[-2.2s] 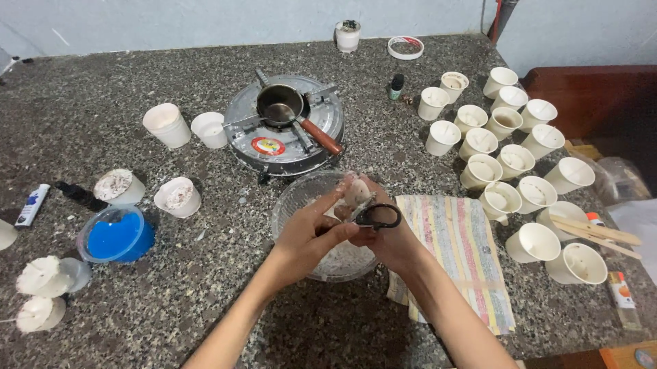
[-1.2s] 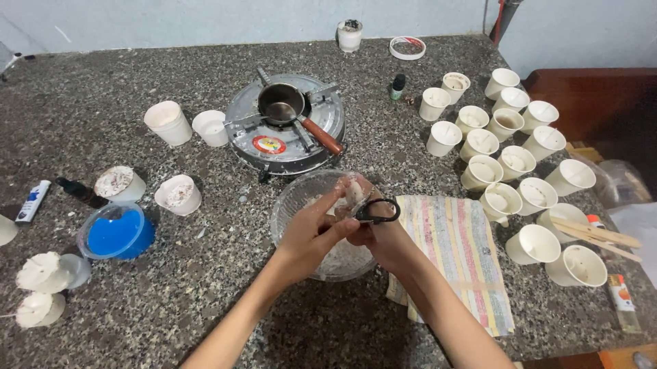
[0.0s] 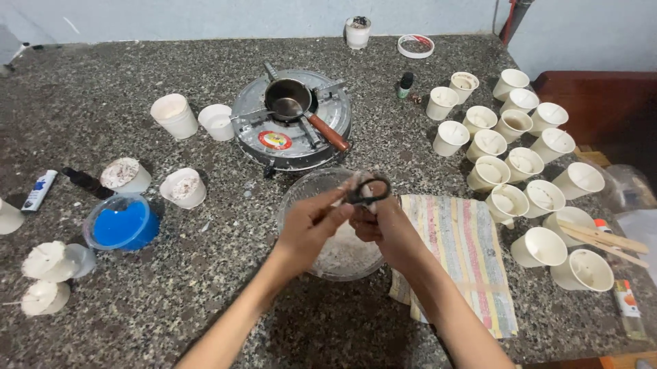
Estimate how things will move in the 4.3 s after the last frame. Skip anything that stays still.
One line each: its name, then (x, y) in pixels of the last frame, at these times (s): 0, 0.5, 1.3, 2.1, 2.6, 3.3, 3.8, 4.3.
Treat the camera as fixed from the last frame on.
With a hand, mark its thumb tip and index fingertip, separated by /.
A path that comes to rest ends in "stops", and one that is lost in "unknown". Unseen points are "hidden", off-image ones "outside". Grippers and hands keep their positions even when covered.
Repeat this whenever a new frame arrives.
black-handled scissors: (354, 198) (366, 211) (372, 218) (374, 223) (362, 205) (358, 198) stops
small white wax candle: (366, 191) (368, 192) (374, 193) (378, 194) (376, 198) (372, 188) (369, 176) (372, 172)
left hand: (346, 208)/(350, 183) (358, 220)/(359, 184) (369, 229)/(368, 184) (369, 229)/(366, 183) (355, 216)/(362, 190) (349, 208)/(356, 178) (356, 207)/(343, 185) (354, 212)/(347, 180)
right hand: (361, 182)/(359, 206) (367, 175)/(360, 204) (368, 174)/(370, 201) (370, 183)/(363, 198) (364, 191)/(358, 199) (376, 172)/(369, 194) (364, 192)/(365, 177) (373, 183)/(367, 176)

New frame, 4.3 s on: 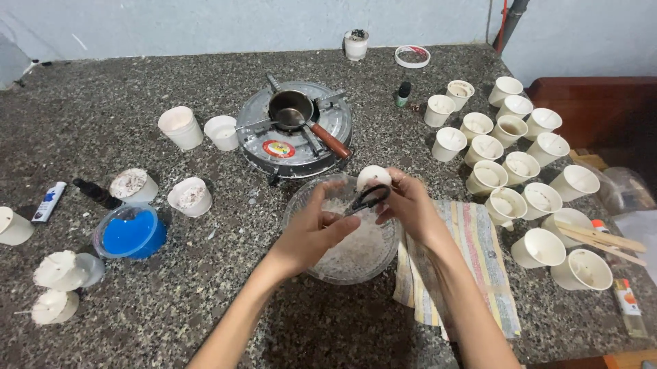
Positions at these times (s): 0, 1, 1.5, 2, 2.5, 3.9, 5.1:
black-handled scissors: (357, 204) (365, 215) (376, 226) (382, 229) (380, 227) (375, 223) (381, 229)
small white wax candle: (373, 178) (374, 192) (372, 200) stops
left hand: (356, 217)/(349, 186) (360, 228)/(365, 191) (370, 234)/(363, 185) (379, 240)/(365, 189) (376, 235)/(368, 190) (372, 236)/(366, 194) (378, 233)/(359, 191)
right hand: (374, 189)/(368, 183) (378, 182)/(375, 186) (373, 181)/(359, 194) (374, 181)/(357, 187) (363, 194)/(355, 193) (369, 183)/(354, 197) (366, 185)/(354, 184)

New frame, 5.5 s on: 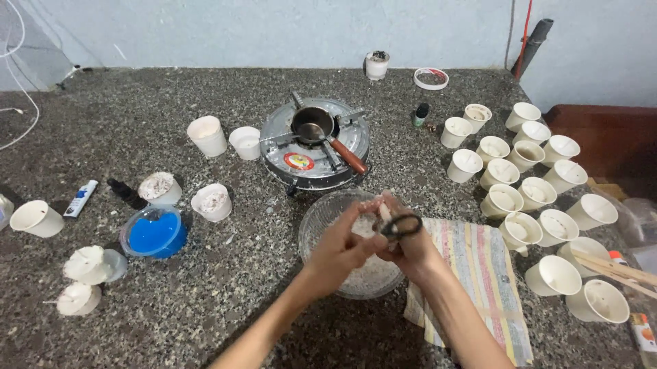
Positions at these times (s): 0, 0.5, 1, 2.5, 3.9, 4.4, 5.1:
black-handled scissors: (387, 232) (377, 218) (383, 224) (384, 235) (376, 220) (379, 225) (386, 245)
small white wax candle: (385, 213) (385, 229) (399, 209) (393, 208) (391, 214) stops
left hand: (384, 238)/(380, 205) (374, 228)/(376, 201) (378, 229)/(383, 213) (381, 246)/(385, 202) (371, 232)/(377, 206) (374, 237)/(376, 208) (385, 253)/(378, 194)
right hand: (384, 204)/(377, 200) (377, 197)/(376, 220) (399, 188)/(398, 220) (404, 192)/(397, 218) (395, 189)/(390, 220) (393, 187)/(380, 215) (389, 186)/(367, 212)

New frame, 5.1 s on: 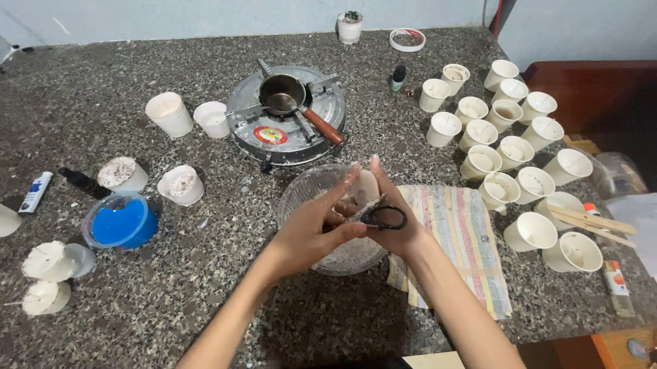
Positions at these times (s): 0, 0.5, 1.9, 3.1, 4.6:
black-handled scissors: (366, 217) (367, 223) (343, 180) (361, 202) (367, 215)
small white wax candle: (366, 187) (366, 191) (358, 172) (371, 190) (373, 185)
left hand: (365, 225)/(356, 165) (358, 232)/(351, 175) (340, 189)/(342, 179) (354, 213)/(357, 176) (361, 225)/(360, 174)
right hand: (367, 156)/(345, 184) (366, 170)/(351, 189) (375, 157)/(354, 175) (376, 162)/(362, 182) (376, 157)/(369, 177)

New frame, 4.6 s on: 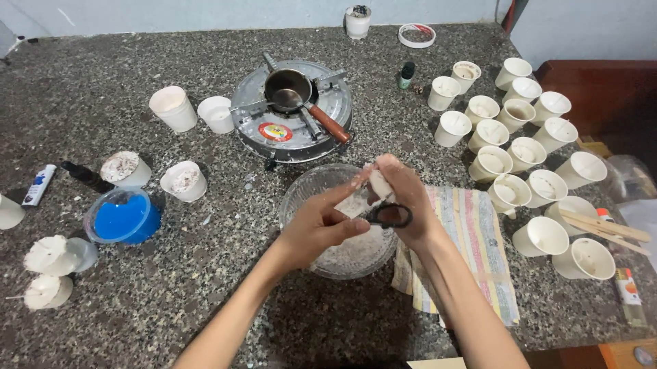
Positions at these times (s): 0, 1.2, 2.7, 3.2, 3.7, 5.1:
black-handled scissors: (373, 215) (355, 187) (370, 202) (371, 207) (367, 205) (374, 209)
small white wax candle: (380, 184) (354, 176) (369, 172) (376, 175) (378, 178) (379, 184)
left hand: (366, 225)/(366, 173) (352, 197)/(356, 179) (364, 211)/(359, 166) (363, 220)/(363, 165) stops
right hand: (383, 156)/(376, 176) (357, 180)/(364, 183) (392, 156)/(383, 162) (393, 155)/(385, 163) (403, 153)/(385, 163) (379, 157)/(380, 185)

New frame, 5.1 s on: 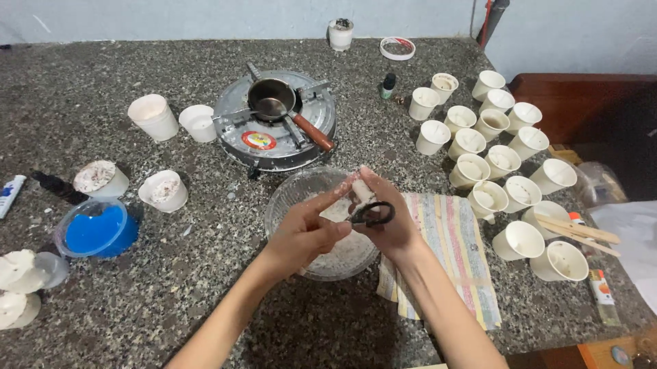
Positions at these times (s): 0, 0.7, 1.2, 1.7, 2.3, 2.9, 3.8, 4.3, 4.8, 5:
black-handled scissors: (357, 216) (351, 214) (359, 223) (343, 202) (346, 201) (347, 203) (350, 214) (333, 194) (326, 191) (332, 198)
small white wax candle: (362, 192) (361, 192) (365, 192) (364, 200) (367, 200) (367, 206) (359, 196) (360, 183) (354, 179) (358, 175)
left hand: (347, 227)/(352, 186) (342, 222)/(350, 188) (351, 231)/(354, 188) (337, 212)/(347, 187) (339, 212)/(350, 186) (339, 216)/(347, 188) (344, 214)/(348, 173) (329, 213)/(331, 178) (326, 209)/(331, 182) (328, 214)/(333, 188)
right hand: (361, 164)/(363, 192) (367, 163)/(361, 196) (383, 162)/(375, 159) (375, 168)/(363, 186) (375, 163)/(364, 188) (356, 181)/(370, 199) (372, 172)/(371, 188) (356, 178)/(366, 172) (355, 184)/(361, 164) (363, 171)/(364, 162)

